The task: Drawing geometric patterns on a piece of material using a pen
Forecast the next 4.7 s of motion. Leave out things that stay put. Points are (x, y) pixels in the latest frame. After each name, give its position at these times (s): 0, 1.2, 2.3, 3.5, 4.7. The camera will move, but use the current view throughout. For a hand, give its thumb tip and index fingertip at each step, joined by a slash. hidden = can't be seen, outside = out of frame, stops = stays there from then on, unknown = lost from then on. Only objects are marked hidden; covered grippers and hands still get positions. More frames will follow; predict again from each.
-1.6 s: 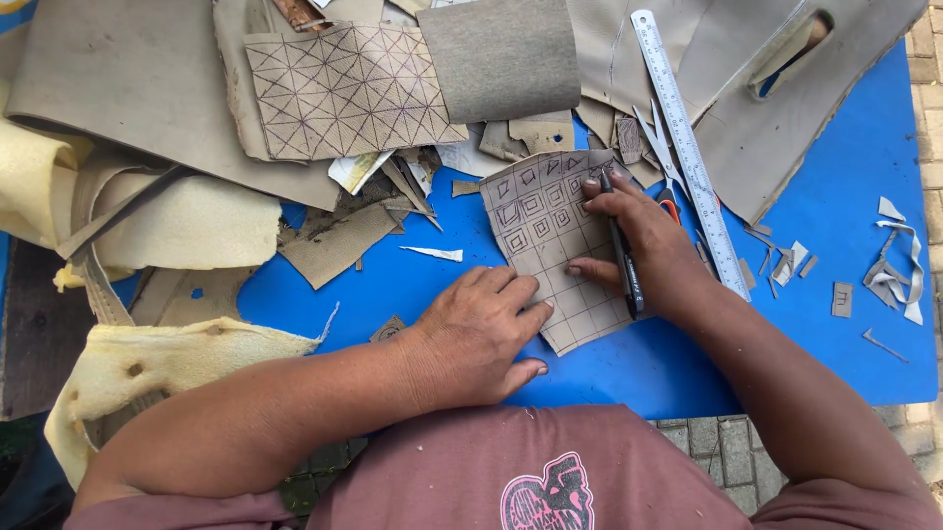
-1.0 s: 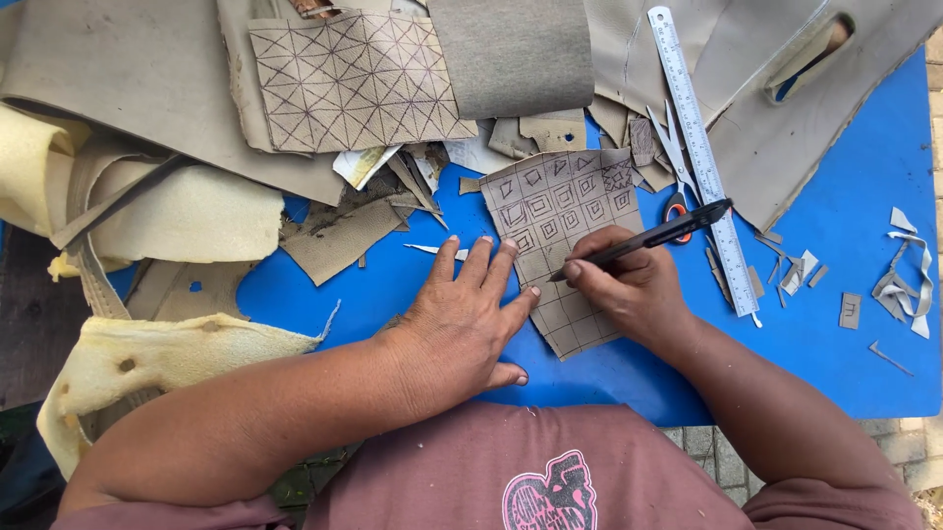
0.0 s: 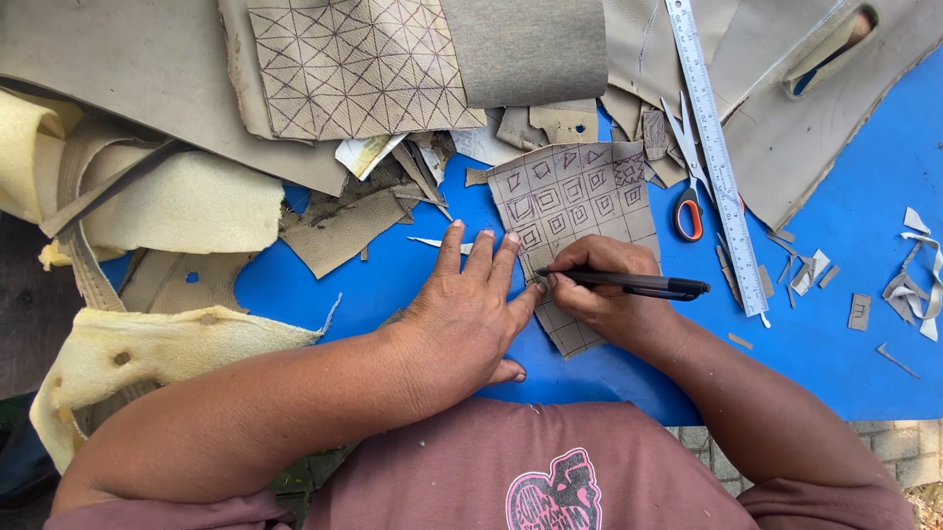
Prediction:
black pen: (623, 281) (631, 283) (621, 278) (632, 269) (641, 273)
right hand: (555, 271)/(554, 264) (567, 267)/(565, 261) (558, 256)/(559, 249) (566, 251)/(567, 245) (571, 258)/(573, 252)

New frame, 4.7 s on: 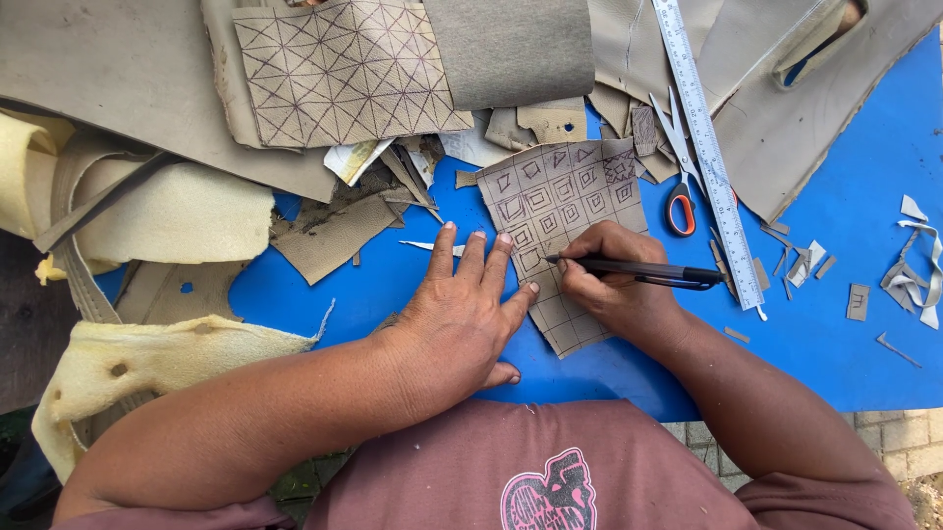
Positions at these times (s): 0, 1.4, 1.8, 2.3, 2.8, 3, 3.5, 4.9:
black pen: (634, 269) (621, 270) (623, 271) (615, 275) (615, 274) (619, 274) (621, 273) (668, 252)
left hand: (514, 376)/(529, 289) (515, 376)/(529, 288) (515, 376)/(528, 289) (514, 376)/(527, 289) (515, 376)/(527, 289) (515, 376)/(528, 289) (514, 376)/(527, 289) (458, 169)/(478, 141)
right hand: (563, 257)/(565, 250) (556, 258)/(555, 251) (557, 261)/(554, 254) (548, 262)/(548, 255) (549, 261)/(549, 257) (553, 268)/(551, 263) (555, 263)/(555, 257) (597, 231)/(607, 199)

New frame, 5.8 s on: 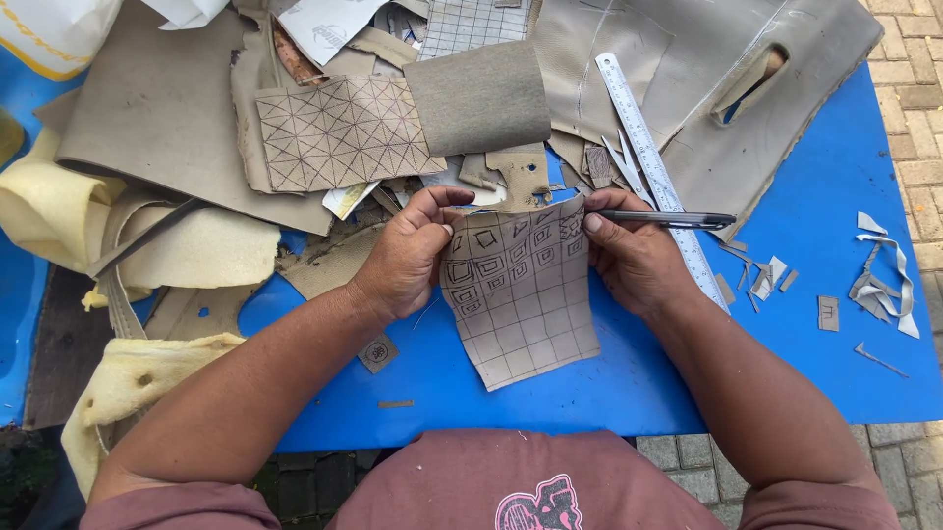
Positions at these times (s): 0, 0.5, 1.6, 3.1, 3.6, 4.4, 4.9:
black pen: (660, 218) (636, 258) (645, 212) (588, 288) (604, 282) (608, 282) (585, 289)
gridded sheet with nested square drawings: (522, 291) (532, 267) (532, 261) (525, 257) stops
left hand: (451, 240)/(468, 199) (489, 271)/(496, 233) (515, 384)/(518, 302) (507, 377)/(514, 293) stops
right hand: (587, 218)/(589, 201) (552, 248)/(574, 210) (584, 199)/(585, 191) (535, 266)/(540, 259) (544, 269)/(548, 262) (548, 270)/(549, 264) (531, 275)/(533, 266)

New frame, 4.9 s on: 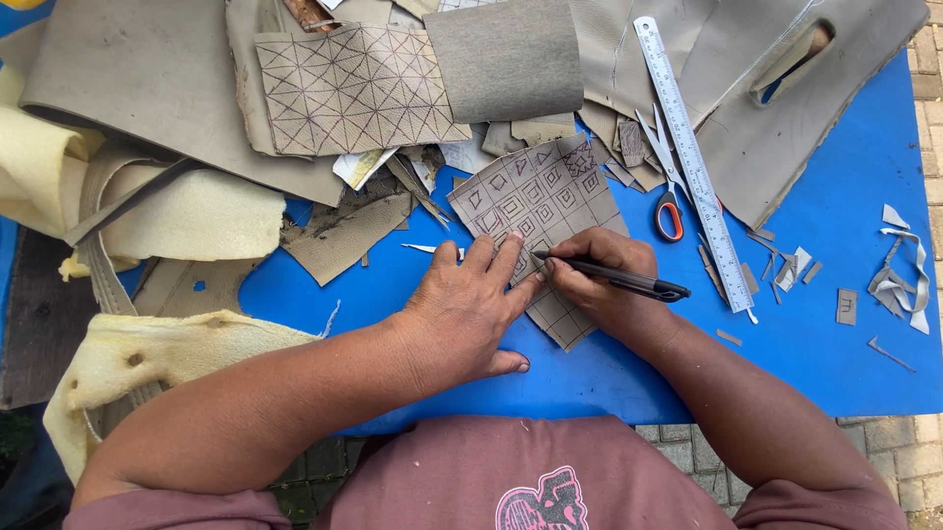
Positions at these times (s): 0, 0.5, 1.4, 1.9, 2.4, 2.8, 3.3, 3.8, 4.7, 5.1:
black pen: (611, 274) (617, 271) (622, 285) (622, 284) (629, 266) stops

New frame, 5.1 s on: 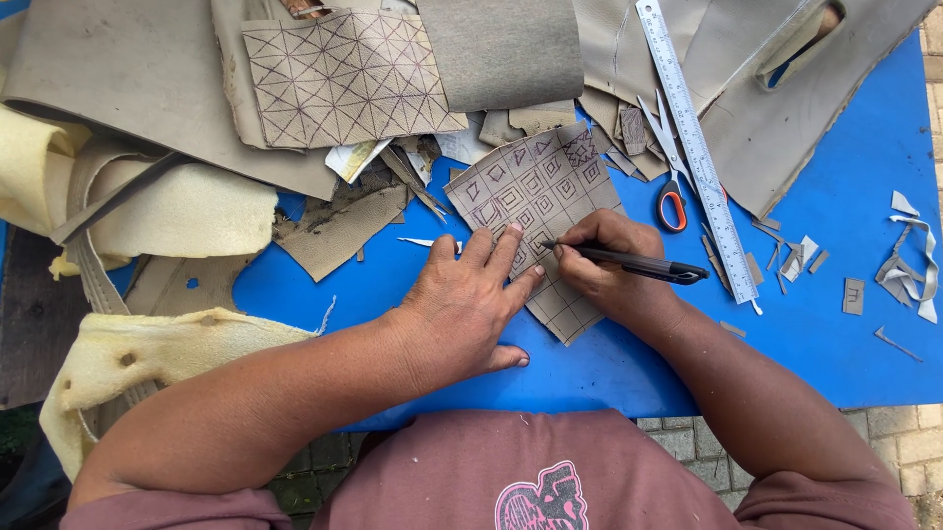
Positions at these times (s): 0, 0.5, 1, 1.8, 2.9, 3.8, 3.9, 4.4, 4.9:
black pen: (625, 261) (623, 258) (627, 260) (652, 246) (631, 245) (622, 250) (617, 249) (625, 255) (634, 249)
gridded sheet with nested square drawings: (547, 230) (547, 228) (546, 230) (548, 238) (530, 243) stops
left hand: (525, 359)/(536, 269) (524, 359)/(537, 267) (524, 359)/(535, 269) (465, 204)/(498, 159) (527, 352)/(533, 296) (531, 361)/(539, 302) stops
right hand: (562, 243)/(562, 237) (559, 241)/(561, 235) (561, 247)/(564, 240) (587, 218)/(591, 203) (562, 239)/(571, 225) (558, 246)/(563, 239) (552, 241)/(555, 233) (563, 251)/(566, 244) (573, 240)/(577, 235)

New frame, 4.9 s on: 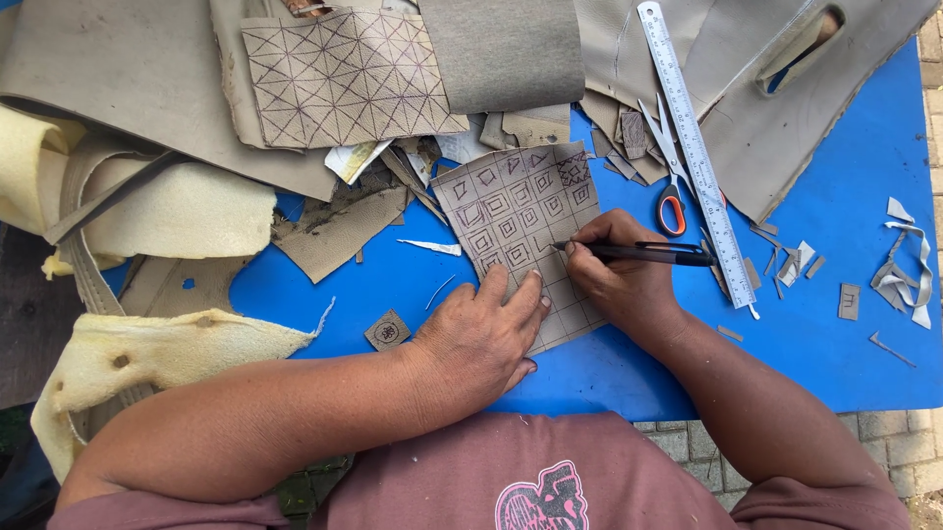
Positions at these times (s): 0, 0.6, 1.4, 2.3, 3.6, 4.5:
right hand: (574, 244)/(577, 239) (554, 242)/(560, 235) (569, 236)/(575, 231) (570, 243)/(575, 236) (564, 245)/(571, 240) (565, 237)/(572, 234)

